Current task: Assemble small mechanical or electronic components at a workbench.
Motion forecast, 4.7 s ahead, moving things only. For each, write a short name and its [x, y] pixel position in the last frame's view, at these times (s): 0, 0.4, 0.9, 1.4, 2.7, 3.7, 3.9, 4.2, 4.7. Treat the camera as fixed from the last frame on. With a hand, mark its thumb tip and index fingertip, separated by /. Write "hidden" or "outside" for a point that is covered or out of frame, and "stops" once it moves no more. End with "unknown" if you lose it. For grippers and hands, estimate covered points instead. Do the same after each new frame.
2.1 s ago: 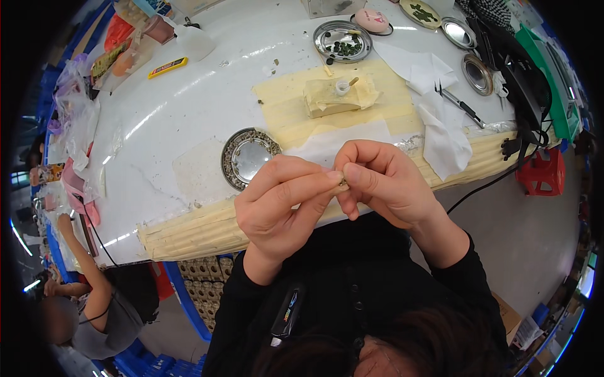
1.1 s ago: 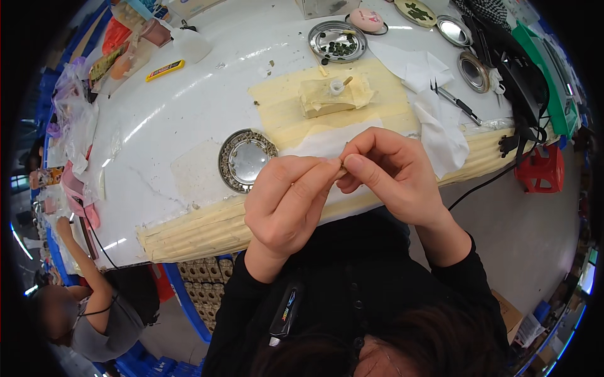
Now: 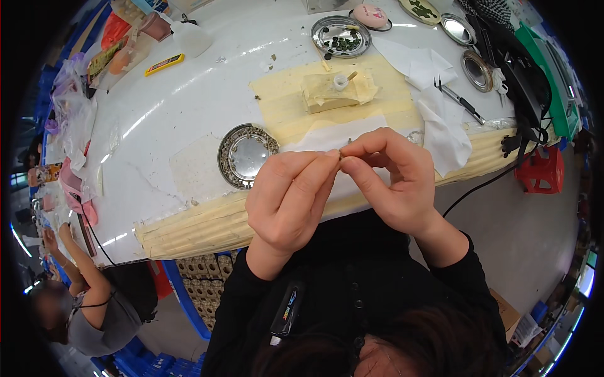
small brass-colored metal component: [341, 156] [342, 163] [340, 178] [341, 157] [342, 164] [345, 172] [344, 163] [343, 160] [342, 235]
left hand: [329, 164]/[329, 150] [332, 168]/[333, 156] [333, 180]/[330, 166] [331, 161]/[330, 150] [328, 167]/[328, 158] [333, 175]/[334, 164] [330, 168]/[333, 155] [331, 169]/[335, 154] [332, 236]/[335, 225]
right hand: [346, 161]/[348, 154] [354, 160]/[346, 162] [352, 167]/[335, 176] [349, 163]/[350, 154] [353, 165]/[345, 162] [356, 163]/[344, 170] [351, 167]/[349, 163] [350, 169]/[352, 160] [348, 229]/[340, 229]

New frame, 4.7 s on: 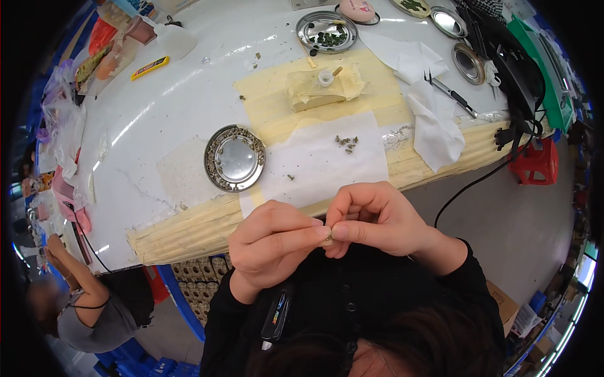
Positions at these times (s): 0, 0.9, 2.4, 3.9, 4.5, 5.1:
small brass-colored metal component: [330, 236] [329, 214] [329, 196] [322, 198] stops
left hand: [321, 236]/[323, 226] [319, 219]/[316, 210] [316, 203]/[317, 192] [314, 203]/[309, 194] [314, 206]/[310, 196] [311, 201]/[307, 194]
right hand: [336, 229]/[329, 230] [335, 212]/[329, 208] [339, 195]/[333, 192] [334, 195]/[326, 197] [333, 196]/[325, 199] [329, 201]/[324, 195]

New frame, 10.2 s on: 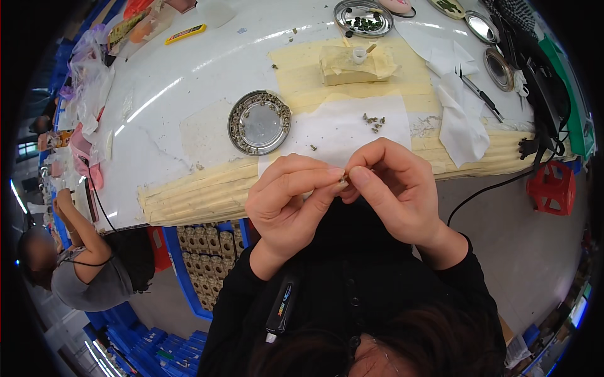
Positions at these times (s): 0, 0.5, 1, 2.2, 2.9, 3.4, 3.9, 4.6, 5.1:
small brass-colored metal component: [343, 177] [344, 174] [346, 178] [339, 156] [336, 163] [360, 169] [351, 170] [329, 170] [335, 173]
left hand: [337, 183]/[334, 171] [334, 176]/[335, 166] [337, 182]/[338, 170] [326, 162]/[328, 152] [327, 170]/[329, 160] [344, 177]/[346, 168] [341, 177]/[341, 167] [321, 180]/[318, 168] [324, 177]/[323, 167]

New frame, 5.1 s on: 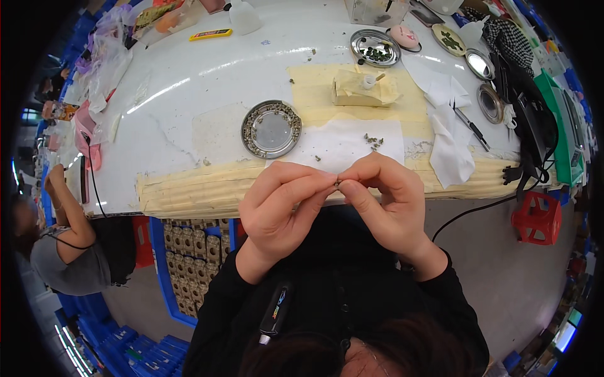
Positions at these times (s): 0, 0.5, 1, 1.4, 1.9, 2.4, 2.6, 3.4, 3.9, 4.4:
small brass-colored metal component: [338, 181] [348, 203] [361, 194] [368, 183] [352, 141] hidden hidden hidden hidden hidden
small brass-colored metal component: [292, 81] [292, 81] [292, 81] [292, 81] [292, 81] [292, 81] [294, 81] [348, 168] [337, 171] [334, 171]
left hand: [327, 184]/[329, 173] [338, 203]/[343, 191] [347, 199]/[354, 186] [350, 188]/[361, 176] [341, 149]/[348, 137] [279, 86]/[284, 75] [284, 83]/[287, 76] [333, 172]/[340, 154] [326, 177]/[329, 162] [326, 177]/[327, 162]
right hand: [344, 187]/[341, 179] [352, 199]/[344, 197] [362, 194]/[359, 189] [370, 186]/[375, 182] [393, 165]/[396, 158] [393, 166]/[397, 161] [392, 166]/[397, 161] [351, 168]/[348, 166] [342, 173]/[339, 173] [342, 170]/[338, 172]

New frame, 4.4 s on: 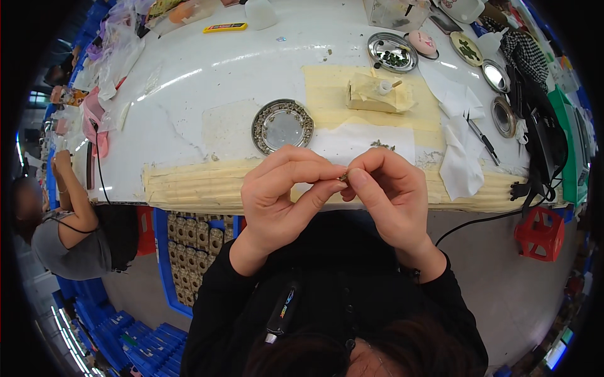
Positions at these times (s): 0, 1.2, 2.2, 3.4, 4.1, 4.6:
right hand: [352, 176]/[348, 178] [351, 178]/[351, 171] [358, 175]/[362, 162] [355, 182]/[353, 173] stops

